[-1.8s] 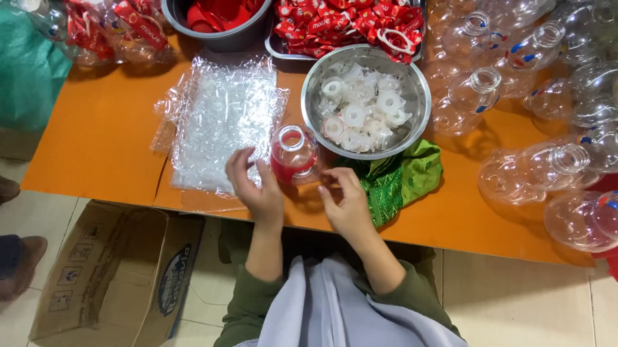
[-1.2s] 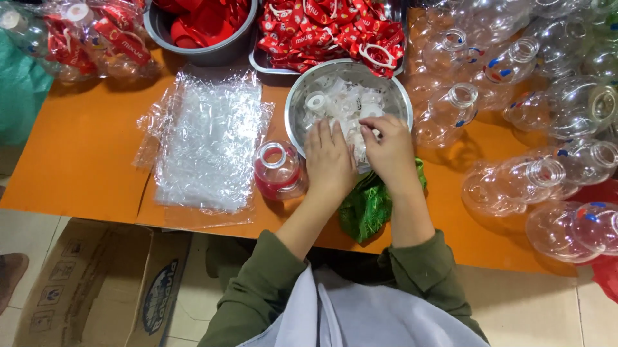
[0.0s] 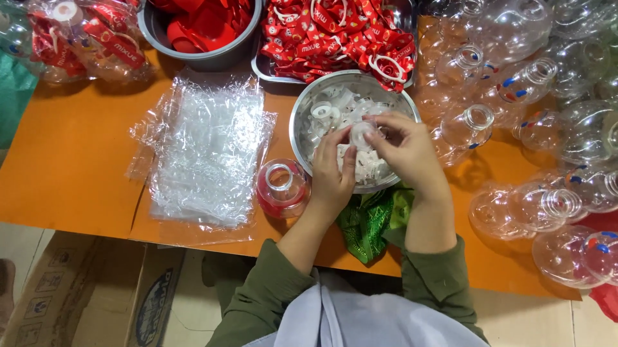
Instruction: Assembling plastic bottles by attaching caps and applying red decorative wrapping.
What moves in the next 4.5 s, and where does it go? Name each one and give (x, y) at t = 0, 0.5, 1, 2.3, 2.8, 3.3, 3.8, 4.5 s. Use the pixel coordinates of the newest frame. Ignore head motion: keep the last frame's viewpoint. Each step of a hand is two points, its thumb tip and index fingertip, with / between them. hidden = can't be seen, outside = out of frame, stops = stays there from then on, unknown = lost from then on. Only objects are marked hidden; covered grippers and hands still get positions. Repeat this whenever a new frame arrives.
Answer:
translucent white bottle cap: (363, 135) (362, 152) (375, 158) (362, 153) (358, 153) (367, 161) (373, 167) (371, 165)
green patterned cloth: (370, 223) (370, 223) (370, 223) (370, 223) (381, 219) (390, 227) (394, 229) (381, 240)
left hand: (353, 148)/(350, 128) (349, 159)/(345, 146) (355, 164)/(353, 141) (342, 144)/(373, 151) (340, 143)/(364, 146) (354, 155)/(359, 147) (364, 165)/(367, 150) (371, 176)/(364, 139)
right hand: (363, 135)/(361, 119) (369, 169)/(368, 139) (389, 160)/(371, 144) (393, 189)/(414, 171) (405, 185)/(409, 183) (398, 193)/(417, 188) (411, 189)/(421, 205) (375, 181)/(366, 185)

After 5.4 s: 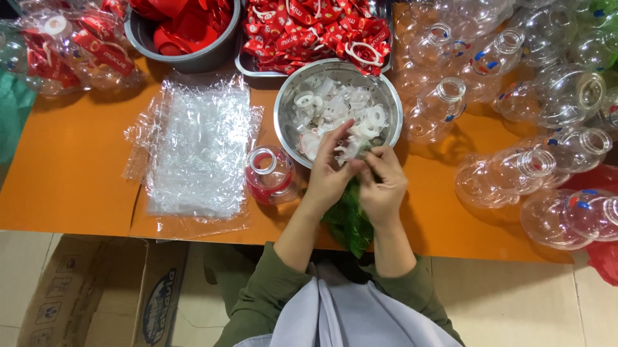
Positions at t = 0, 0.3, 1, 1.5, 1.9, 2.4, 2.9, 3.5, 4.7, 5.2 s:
left hand: (363, 162)/(347, 119) (357, 157)/(353, 125) (365, 168)/(371, 144) (355, 166)/(339, 121) (359, 166)/(344, 123) (359, 166)/(345, 124) (357, 163)/(337, 128) (354, 159)/(330, 127) (353, 165)/(349, 132) (353, 166)/(351, 132)
right hand: (353, 156)/(351, 156) (348, 165)/(347, 164) (355, 165)/(364, 162) (353, 169)/(363, 165) (362, 162)/(361, 162) (349, 165)/(358, 153) (354, 172)/(344, 168) (350, 171)/(348, 158) (362, 173)/(361, 150) (360, 170)/(359, 148)

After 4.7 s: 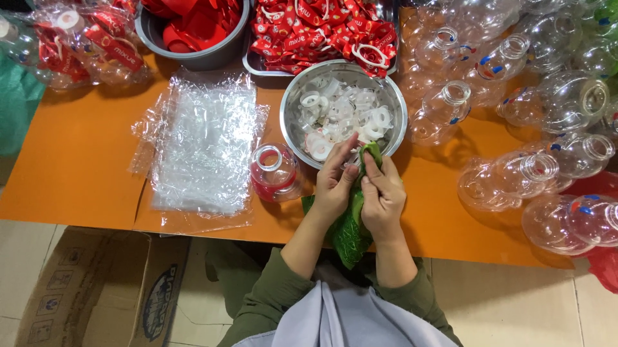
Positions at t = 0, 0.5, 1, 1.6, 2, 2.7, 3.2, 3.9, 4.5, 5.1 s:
translucent white bottle cap: (353, 158) (354, 158) (343, 162) (345, 161) (339, 160) (346, 161) stops
left hand: (358, 166)/(354, 134) (357, 167)/(356, 134) (358, 164)/(337, 130) (337, 160)/(338, 131) (346, 154)/(341, 140) (347, 155)/(341, 134) (350, 172)/(346, 138) (334, 163)/(351, 139) (345, 162)/(340, 135) (342, 168)/(340, 131)
right hand: (366, 175)/(366, 151) (364, 171)/(364, 149) (358, 174)/(355, 156) (364, 175)/(361, 157) (359, 172)/(353, 158) (365, 172)/(362, 155) (359, 173)/(356, 157) (360, 176)/(357, 160) (363, 173)/(358, 155) (358, 173)/(356, 155)

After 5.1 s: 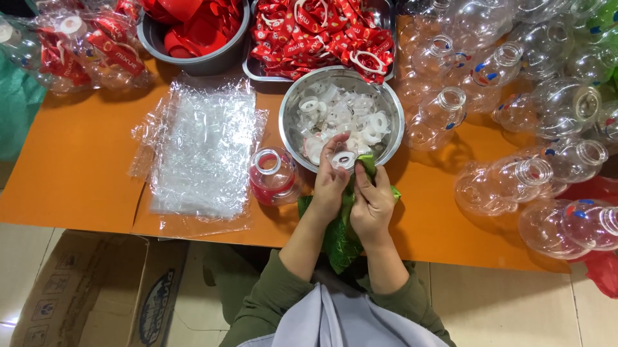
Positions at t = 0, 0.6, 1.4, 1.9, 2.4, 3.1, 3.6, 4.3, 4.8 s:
translucent white bottle cap: (344, 161) (347, 160) (344, 170) (339, 166) (353, 166) (348, 156) (359, 158) (358, 159) (360, 164)
green patterned cloth: (342, 222) (344, 222) (351, 222) (349, 224) (355, 226) (349, 221) (357, 222) stops
left hand: (342, 171)/(340, 135) (339, 163)/(348, 132) (321, 159)/(342, 157) (320, 150)/(343, 155) (332, 152)/(353, 151) (346, 162)/(351, 139) (359, 166)/(361, 135) (364, 168)/(367, 143) (364, 165)/(363, 165)
right hand: (357, 176)/(356, 159) (362, 175)/(361, 159) (361, 178)/(348, 166) (359, 185)/(342, 175) (364, 183)/(355, 178) (359, 171)/(351, 167) (375, 173)/(367, 174) (360, 168)/(363, 165) (374, 170)/(373, 173)

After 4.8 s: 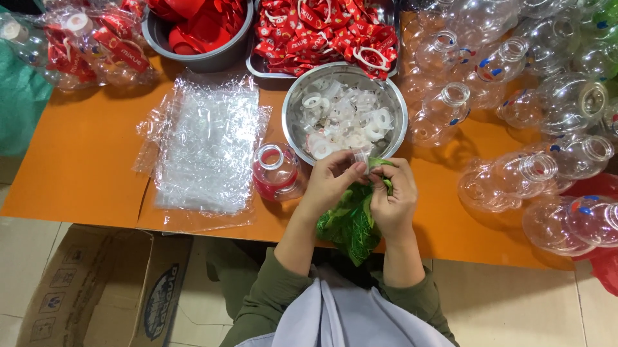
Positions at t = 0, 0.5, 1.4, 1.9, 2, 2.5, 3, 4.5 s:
translucent white bottle cap: (360, 162) (358, 163) (337, 155) (345, 162) (349, 165) (340, 154) (347, 149) (345, 151)
green patterned cloth: (353, 216) (361, 217) (353, 204) (356, 197) (356, 200) (361, 197) stops
left hand: (365, 163)/(363, 163) (363, 175)/(357, 135) (337, 167)/(331, 138) (345, 177)/(334, 142) (351, 179)/(343, 143) (352, 165)/(327, 134) (356, 160)/(336, 128) (355, 162)/(332, 130)
right hand: (374, 168)/(373, 171) (367, 184)/(369, 169) (349, 209)/(392, 165) (367, 186)/(375, 177) (359, 189)/(371, 177) (373, 134)/(369, 129) (358, 112)/(354, 110) (354, 103)/(355, 95)

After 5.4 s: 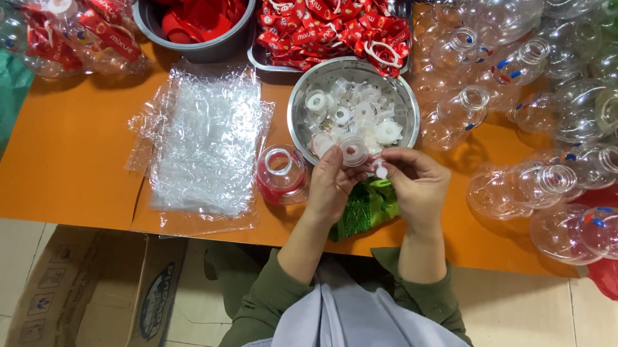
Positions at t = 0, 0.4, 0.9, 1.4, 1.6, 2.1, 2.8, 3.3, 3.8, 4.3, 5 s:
translucent white bottle cap: (352, 150) (371, 156) (382, 165) (387, 168) (383, 166) (380, 164) (374, 166) (372, 163) (369, 162) stops
small translucent cap stopper: (380, 170) (368, 177) (376, 179) (385, 178) (382, 176) (373, 173) (366, 172) (365, 170) (363, 166) stops
left hand: (336, 148)/(349, 153) (355, 163)/(363, 165) (369, 170)/(371, 174) (384, 185)/(381, 164) (378, 176)/(378, 160) (372, 169)/(373, 163) (370, 169)/(374, 162) (369, 169)/(372, 164) (368, 165)/(366, 165) (367, 161)/(366, 162) (363, 163)/(363, 161)
right hand: (377, 161)/(384, 157) (374, 167)/(381, 166) (377, 172)/(384, 175) (392, 168)/(396, 171) (392, 166)/(393, 169) (386, 162)/(383, 166) (374, 169)/(389, 148) (372, 170)/(386, 150) (372, 159)/(380, 146) (371, 158)/(379, 147) (365, 163)/(376, 149)

